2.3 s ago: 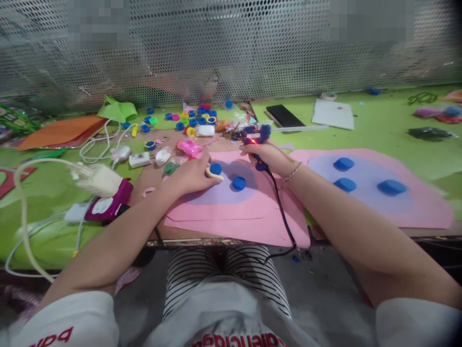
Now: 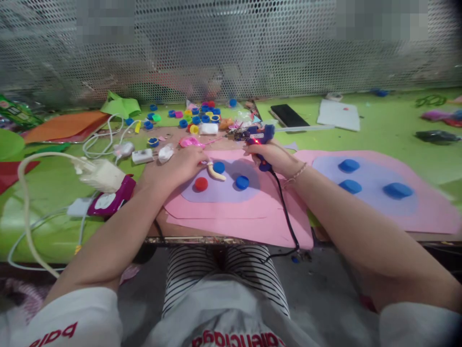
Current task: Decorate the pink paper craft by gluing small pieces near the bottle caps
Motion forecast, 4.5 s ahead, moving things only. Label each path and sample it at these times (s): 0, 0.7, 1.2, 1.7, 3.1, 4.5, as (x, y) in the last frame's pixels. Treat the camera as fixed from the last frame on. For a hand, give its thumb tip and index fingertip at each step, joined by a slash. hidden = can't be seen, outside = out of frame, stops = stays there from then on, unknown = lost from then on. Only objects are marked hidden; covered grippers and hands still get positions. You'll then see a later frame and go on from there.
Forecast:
cream-colored curved strip: (214, 173) (214, 173) (214, 173) (214, 173) (214, 172) (225, 175)

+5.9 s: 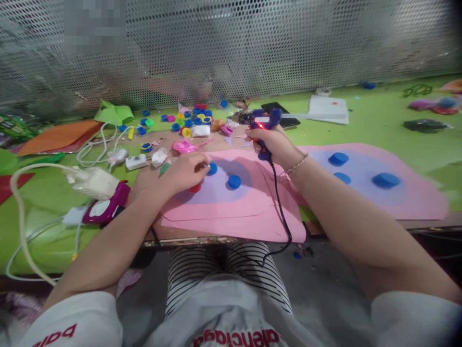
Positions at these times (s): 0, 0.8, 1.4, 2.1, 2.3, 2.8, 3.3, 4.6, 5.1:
blue hot glue gun: (264, 122) (283, 109) (239, 147) (249, 135) (260, 124) (242, 154) (231, 161) stops
cream-colored curved strip: (206, 162) (201, 164) (201, 163) (195, 156) (189, 148) (191, 144) (207, 151) (212, 154) (212, 154)
left hand: (208, 168)/(209, 168) (203, 163)/(202, 164) (201, 160)/(201, 162) (194, 151)/(193, 153) (186, 142)/(185, 144) (182, 132)/(183, 136) (200, 141)/(200, 143) (214, 159)/(211, 154) (215, 159)/(212, 155)
right hand: (244, 132)/(252, 134) (264, 121)/(272, 123) (231, 163)/(241, 166) (238, 148)/(245, 152) (245, 137)/(251, 140) (247, 164)/(247, 153) (227, 152)/(219, 145) (218, 155)/(218, 157) (219, 156)/(220, 159)

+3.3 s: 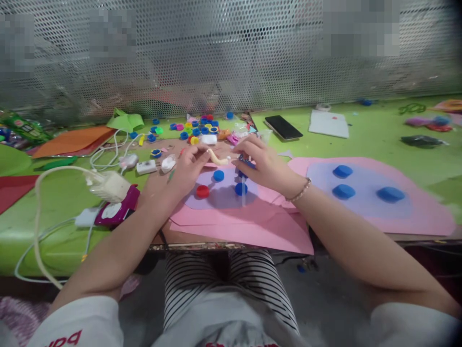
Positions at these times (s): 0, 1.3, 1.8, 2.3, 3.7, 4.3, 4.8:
left hand: (212, 150)/(211, 151) (225, 167)/(221, 162) (226, 166)/(222, 163) (214, 154)/(211, 153) (219, 157)/(215, 155) (221, 158)/(215, 157) (209, 149)/(207, 150)
right hand: (237, 161)/(230, 154) (229, 163)/(230, 165) (230, 164)/(231, 167) (236, 152)/(238, 153) (232, 162)/(227, 164) (232, 162)/(227, 167) (234, 152)/(234, 158)

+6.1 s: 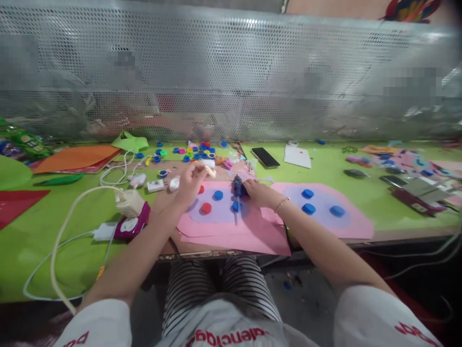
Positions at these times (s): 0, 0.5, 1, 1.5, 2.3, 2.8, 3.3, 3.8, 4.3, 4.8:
blue hot glue gun: (240, 187) (242, 165) (231, 175) (237, 170) (240, 173) (228, 184) stops
cream-colored curved strip: (209, 171) (204, 182) (197, 175) (204, 187) hidden hidden (188, 171) (179, 164) stops
left hand: (209, 169)/(206, 168) (206, 185)/(209, 182) (197, 177)/(197, 175) (207, 187)/(209, 184) (179, 179)/(181, 181) (182, 173)/(182, 175) (187, 173)/(189, 172) (181, 165)/(181, 162) (183, 166)/(184, 164) (184, 168)/(185, 165)
right hand: (250, 193)/(249, 188) (240, 176)/(242, 175) (227, 186)/(233, 188) (233, 181)/(237, 184) (236, 182)/(238, 188) (224, 191)/(229, 196) (224, 191)/(223, 192) (224, 193)/(224, 194) (219, 197)/(223, 197) (222, 193)/(227, 193)

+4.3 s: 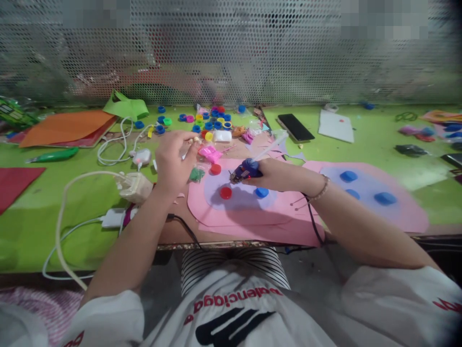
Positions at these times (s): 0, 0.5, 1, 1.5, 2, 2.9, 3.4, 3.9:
blue hot glue gun: (248, 170) (250, 165) (251, 169) (256, 171) (258, 174) (265, 173) (264, 175) (270, 175)
cream-colored curved strip: (193, 141) (194, 141) (196, 143) (199, 144) (206, 148) (217, 159) stops
left hand: (198, 143)/(199, 139) (199, 145)/(200, 140) (195, 137)/(194, 137) (198, 141)/(198, 138) (207, 149)/(207, 144) (217, 165)/(221, 158) stops
right hand: (243, 183)/(246, 181) (246, 177)/(251, 176) (247, 181)/(252, 180) (252, 183)/(257, 184) (261, 185)/(265, 184) (263, 187)/(265, 184) (261, 186)/(262, 181) (269, 188)/(263, 181)

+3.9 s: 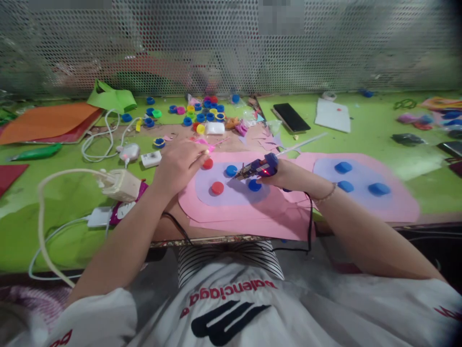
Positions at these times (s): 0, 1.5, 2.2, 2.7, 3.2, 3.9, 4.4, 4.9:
blue hot glue gun: (263, 168) (289, 151) (280, 164) stops
cream-colored curved strip: (206, 152) (219, 164) (228, 169) (228, 165) (229, 175) (230, 177) stops
left hand: (205, 158)/(209, 152) (227, 181)/(232, 175) (235, 186)/(237, 183) (229, 185)/(240, 179) (215, 170)/(216, 165) (221, 177)/(225, 173) (225, 179)/(227, 175) (225, 183)/(228, 175)
right hand: (261, 181)/(256, 174) (287, 162)/(284, 159) (253, 184)/(247, 168) (242, 175)/(241, 178) (241, 174)/(241, 180) (241, 176)/(240, 181) (239, 184)/(237, 181) (242, 180)/(238, 181)

